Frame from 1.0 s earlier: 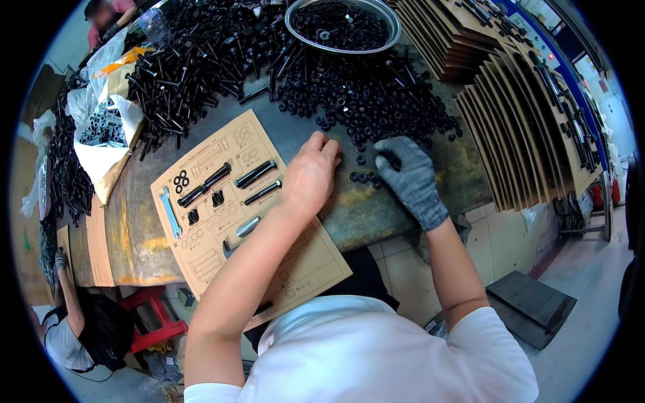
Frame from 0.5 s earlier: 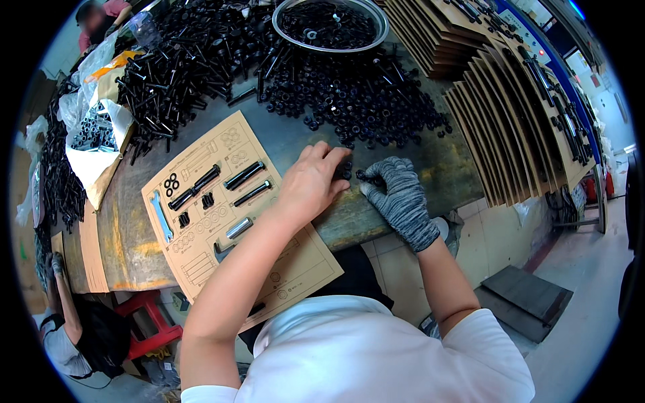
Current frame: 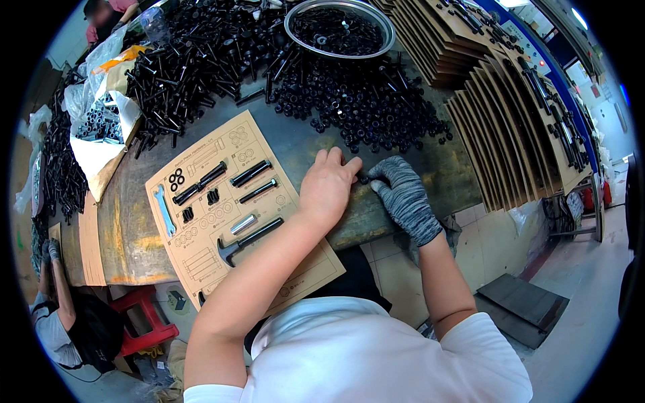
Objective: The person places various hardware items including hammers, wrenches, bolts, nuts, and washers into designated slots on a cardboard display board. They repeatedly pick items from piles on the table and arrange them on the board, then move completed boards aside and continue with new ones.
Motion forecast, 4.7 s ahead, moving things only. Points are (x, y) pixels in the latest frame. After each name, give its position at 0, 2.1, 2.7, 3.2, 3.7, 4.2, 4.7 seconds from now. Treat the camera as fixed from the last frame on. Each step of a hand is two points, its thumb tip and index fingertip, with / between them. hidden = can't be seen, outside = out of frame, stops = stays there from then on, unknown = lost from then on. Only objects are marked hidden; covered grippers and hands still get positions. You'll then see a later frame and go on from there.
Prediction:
bunch of small black nuts: (365, 177) (246, 128) (237, 135) stops
left hand: (350, 177)/(354, 167) (160, 239)/(157, 230) (160, 243)/(158, 235) (323, 150)/(328, 131) (327, 154)/(326, 140) (337, 154)/(334, 144) (338, 150)/(334, 141)
right hand: (375, 185)/(374, 169) (252, 137)/(244, 128) (248, 136)/(234, 118) (365, 148)/(365, 129) (351, 158)/(360, 140) (347, 158)/(353, 146) (356, 172)/(359, 158)

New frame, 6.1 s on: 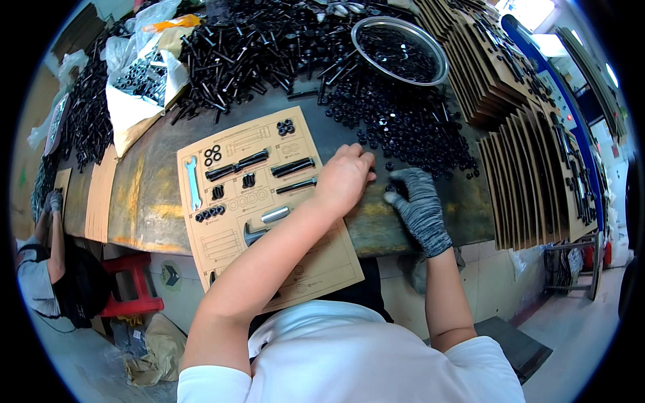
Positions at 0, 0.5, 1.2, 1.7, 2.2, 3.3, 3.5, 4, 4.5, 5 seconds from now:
pair of black nuts: (393, 187) (398, 186) (394, 190) (290, 147) stops
black hex nut: hidden hidden hidden (312, 251) (302, 272) stops
bunch of dark metal washers: hidden hidden hidden hidden hidden hidden hidden hidden (402, 61) (256, 190)
left hand: (369, 175)/(367, 164) (365, 195)/(368, 184) (370, 196)/(371, 186) (312, 261)/(309, 245) (299, 281)/(298, 269) (268, 219)/(266, 210) (271, 219)/(272, 210) (271, 218)/(269, 208) (214, 223)/(215, 217) (213, 212)/(215, 205)
right hand: (387, 195)/(394, 177) (395, 196)/(400, 175) (392, 190)/(392, 178) (296, 154)/(289, 143) (320, 203)/(315, 187) (317, 184)/(320, 170) (320, 184)/(322, 172) (392, 57)/(398, 44) (399, 61)/(402, 59) (261, 184)/(268, 177)

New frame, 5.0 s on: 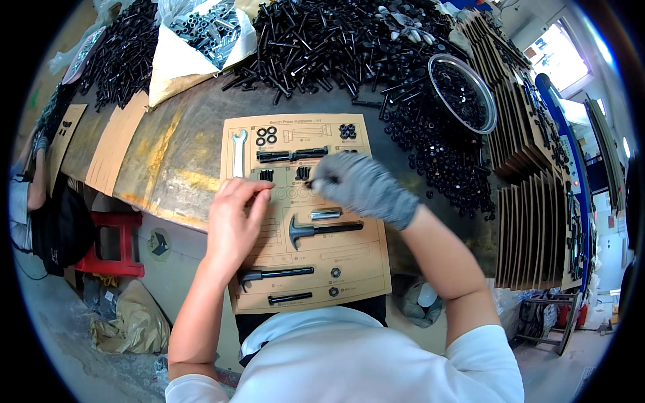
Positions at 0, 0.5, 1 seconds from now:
bunch of dark metal washers: (310, 184) (301, 192) (298, 191)
left hand: (262, 194)/(264, 188) (270, 212)/(285, 198) (279, 204)/(288, 193)
right hand: (320, 180)/(325, 174) (330, 196)/(318, 189) (325, 202)/(311, 191)

